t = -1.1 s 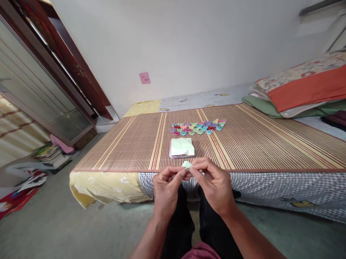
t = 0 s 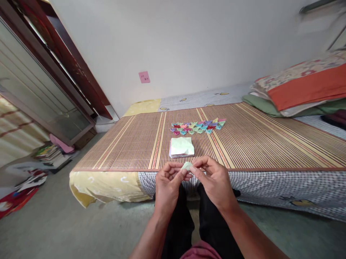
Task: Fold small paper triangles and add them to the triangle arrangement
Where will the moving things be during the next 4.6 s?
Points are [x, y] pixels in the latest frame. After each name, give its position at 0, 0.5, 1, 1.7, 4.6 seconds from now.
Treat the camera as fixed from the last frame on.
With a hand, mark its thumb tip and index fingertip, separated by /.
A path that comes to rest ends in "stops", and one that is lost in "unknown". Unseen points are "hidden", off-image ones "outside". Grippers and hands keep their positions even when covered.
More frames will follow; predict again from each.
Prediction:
small light green folded paper triangle: [187, 166] [185, 169] [184, 168] [186, 166] [194, 117]
left hand: [188, 168]/[183, 168] [187, 168]/[183, 173] [185, 166]/[181, 173] [186, 168]/[187, 177] [167, 126]/[171, 123]
right hand: [191, 166]/[194, 167] [188, 167]/[190, 176] [189, 165]/[191, 177] [191, 166]/[193, 176] [196, 117]/[196, 122]

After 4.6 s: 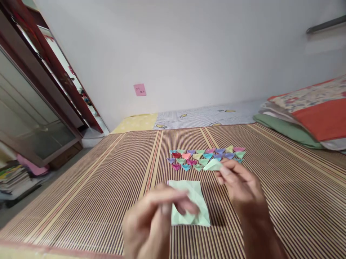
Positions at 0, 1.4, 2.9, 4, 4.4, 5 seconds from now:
small light green folded paper triangle: [213, 165] [186, 186] [187, 182] [188, 181] [188, 183] [188, 178]
left hand: [161, 193]/[169, 180] [189, 180]/[187, 184] [186, 176]/[189, 179] [182, 175]/[184, 175] [188, 181]/[185, 180] [187, 179]/[183, 174]
right hand: [219, 167]/[218, 176] [191, 179]/[192, 187] [191, 178]/[191, 184] [196, 177]/[195, 184] [194, 178]/[193, 185] [197, 176]/[194, 179]

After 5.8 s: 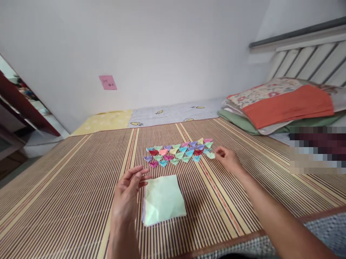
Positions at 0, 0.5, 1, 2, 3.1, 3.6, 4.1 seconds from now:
small light green folded paper triangle: [211, 155] [209, 156] [206, 157] stops
left hand: [143, 170]/[142, 167] [146, 170]/[144, 167] [146, 170]/[145, 168] [149, 169]/[147, 168] [147, 170]/[146, 168] [130, 172]/[130, 169] [128, 172]/[128, 170]
right hand: [216, 154]/[215, 154] [213, 156]/[211, 157] [213, 155]/[210, 158] [211, 154]/[208, 157] [210, 153]/[208, 157] [172, 217]/[166, 205] [170, 213]/[167, 216]

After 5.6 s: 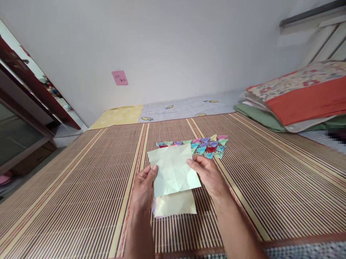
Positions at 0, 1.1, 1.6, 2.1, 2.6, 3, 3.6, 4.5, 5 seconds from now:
light green square paper sheet: [174, 170] [181, 169] [173, 168] [174, 169] [172, 171] [165, 172] [162, 171] stops
left hand: [159, 165]/[163, 165] [164, 167]/[168, 172] [171, 166]/[167, 165] [170, 167]/[167, 164] [167, 168]/[168, 168] [169, 171]/[169, 171] [165, 174]/[166, 191] [168, 177]/[170, 181] [167, 177]/[166, 178]
right hand: [187, 160]/[188, 165] [191, 157]/[195, 169] [183, 162]/[182, 155] [184, 168]/[183, 169] [183, 165]/[185, 171] [178, 169]/[180, 169] [183, 169]/[172, 160] [176, 170]/[180, 177] [173, 172]/[178, 180]

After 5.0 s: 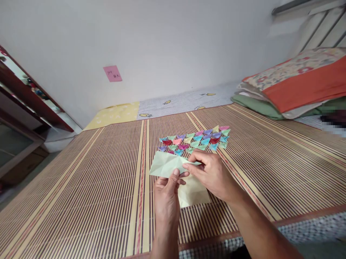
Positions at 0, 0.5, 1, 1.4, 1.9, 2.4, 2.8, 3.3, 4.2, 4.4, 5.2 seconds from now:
light green square paper sheet: [172, 165] [169, 166] [166, 167] [179, 171] [184, 192] [170, 170] [175, 173] [171, 176] [171, 173] [172, 174] [175, 175]
left hand: [181, 169]/[179, 170] [177, 168]/[173, 171] [173, 167]/[170, 173] [186, 173]/[186, 178] [182, 174]/[190, 180] [165, 168]/[164, 169] [174, 170]/[174, 167] [168, 169]/[169, 171] [176, 170]/[179, 172] [177, 170]/[180, 174] [178, 170]/[182, 177]
right hand: [186, 163]/[192, 171] [184, 165]/[182, 156] [190, 162]/[186, 158] [185, 170]/[189, 174] [185, 172]/[187, 178] [181, 167]/[180, 165] [185, 164]/[184, 167] [196, 170]/[177, 165] [179, 167]/[183, 174] [179, 169]/[185, 175] [182, 171]/[187, 176]

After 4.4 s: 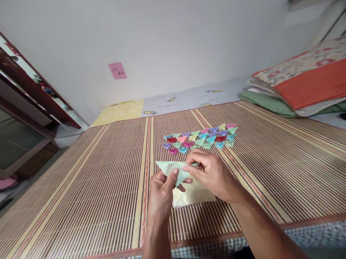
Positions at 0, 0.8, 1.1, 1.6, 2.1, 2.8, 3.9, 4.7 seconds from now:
light green square paper sheet: [177, 171] [180, 171] [179, 172] [171, 168] [170, 168] [181, 171] [185, 171] [189, 168]
left hand: [182, 167]/[185, 171] [183, 167]/[187, 174] [181, 167]/[183, 176] [172, 164]/[172, 164] [173, 165]/[173, 165] [188, 170]/[189, 175] [181, 168]/[181, 167] [181, 166]/[181, 170]
right hand: [184, 166]/[190, 173] [187, 168]/[193, 173] [185, 168]/[190, 170] [186, 163]/[184, 156] [186, 158]/[189, 161] [184, 165]/[186, 171] [187, 163]/[190, 169] [190, 166]/[195, 171]

